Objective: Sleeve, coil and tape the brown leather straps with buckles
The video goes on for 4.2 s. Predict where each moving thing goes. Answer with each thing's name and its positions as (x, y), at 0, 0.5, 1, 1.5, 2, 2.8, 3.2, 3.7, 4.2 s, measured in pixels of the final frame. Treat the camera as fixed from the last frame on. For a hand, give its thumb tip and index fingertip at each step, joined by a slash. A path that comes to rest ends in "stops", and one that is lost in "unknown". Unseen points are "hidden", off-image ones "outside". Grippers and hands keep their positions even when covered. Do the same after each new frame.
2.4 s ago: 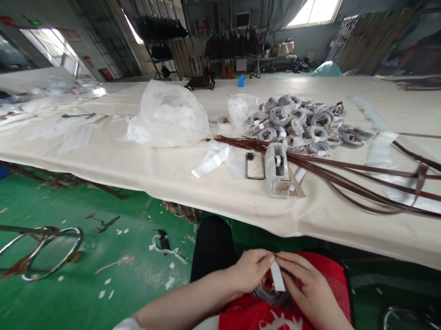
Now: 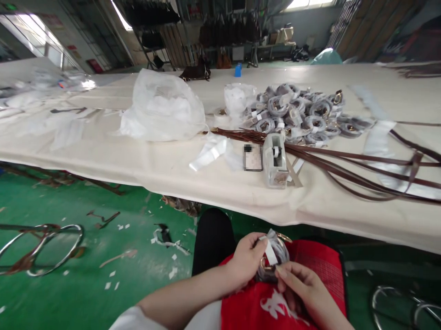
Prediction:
coiled strap in plastic sleeve with white band: (271, 256) (271, 251) (287, 246) (276, 226) (278, 224) (289, 231) (289, 231) (287, 249) (291, 271)
left hand: (267, 239)/(270, 240) (266, 239)/(269, 234) (287, 261)/(290, 238) (271, 230)/(275, 215) (273, 234)/(275, 214) (288, 248)/(294, 228) (286, 242)/(288, 223) (284, 259)/(288, 243) (288, 283)/(296, 268)
right hand: (278, 267)/(282, 289) (275, 257)/(277, 274) (275, 254)/(282, 270) (274, 245)/(275, 254) (275, 238)/(281, 253) (294, 248)/(302, 267) (295, 245)/(293, 253) (300, 246)/(296, 242) (279, 242)/(285, 255)

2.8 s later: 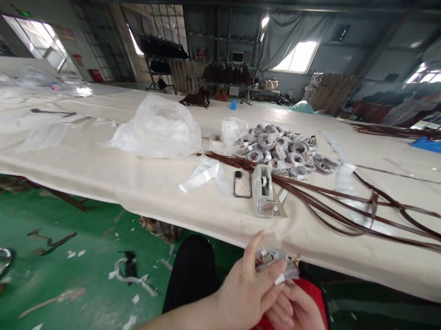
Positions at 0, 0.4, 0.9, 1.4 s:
coiled strap in plastic sleeve with white band: (277, 266) (277, 265) (275, 287) (278, 314)
left hand: (276, 285)/(282, 262) (274, 278)/(276, 256) (272, 300)/(276, 280) outside/(284, 310)
right hand: (282, 286)/(290, 309) (283, 282)/(281, 291) (287, 283)/(283, 279) (267, 278)/(272, 295)

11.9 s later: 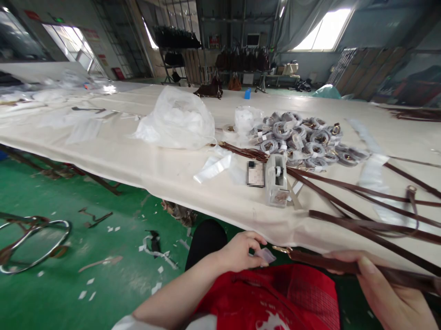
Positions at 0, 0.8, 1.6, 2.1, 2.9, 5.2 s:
brown leather strap with gold buckle: (358, 269) (346, 265) (348, 267) (315, 270) (317, 253) (314, 244)
long translucent plastic sleeve: (267, 257) (274, 274) (269, 264) (267, 268) (270, 269) hidden
left hand: (268, 270)/(265, 262) (284, 265)/(283, 283) (276, 248)/(268, 272) (276, 253)/(270, 279) (279, 255)/(280, 284) (278, 244)/(268, 264)
right hand: (354, 259)/(337, 256) (324, 260)/(310, 265) (363, 250)/(336, 241) unknown

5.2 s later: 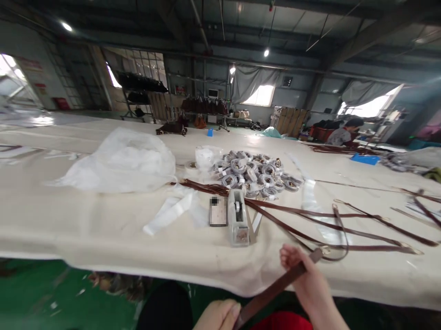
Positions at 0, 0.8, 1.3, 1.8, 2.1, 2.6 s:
brown leather strap with gold buckle: (276, 289) (276, 242) (292, 248) (243, 288) (246, 302) (235, 281)
long translucent plastic sleeve: hidden (264, 264) (281, 269) (246, 290) (248, 301) (235, 281)
left hand: (241, 302)/outside (262, 241)/(269, 267) (298, 229)/(292, 261) (219, 266)/(241, 275) outside (214, 261)/(222, 272)
right hand: (292, 251)/(279, 254) (278, 225)/(261, 222) (303, 220)/(271, 211) (247, 296)/(249, 315) (263, 289)/(258, 286) (235, 297)/(228, 307)

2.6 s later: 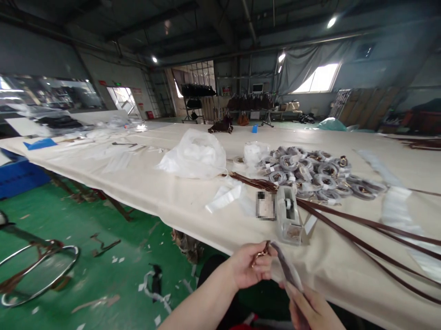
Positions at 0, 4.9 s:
brown leather strap with gold buckle: (287, 269) (268, 279)
long translucent plastic sleeve: (287, 269) (268, 279)
left hand: (267, 243)/(275, 256) (262, 248)/(270, 287)

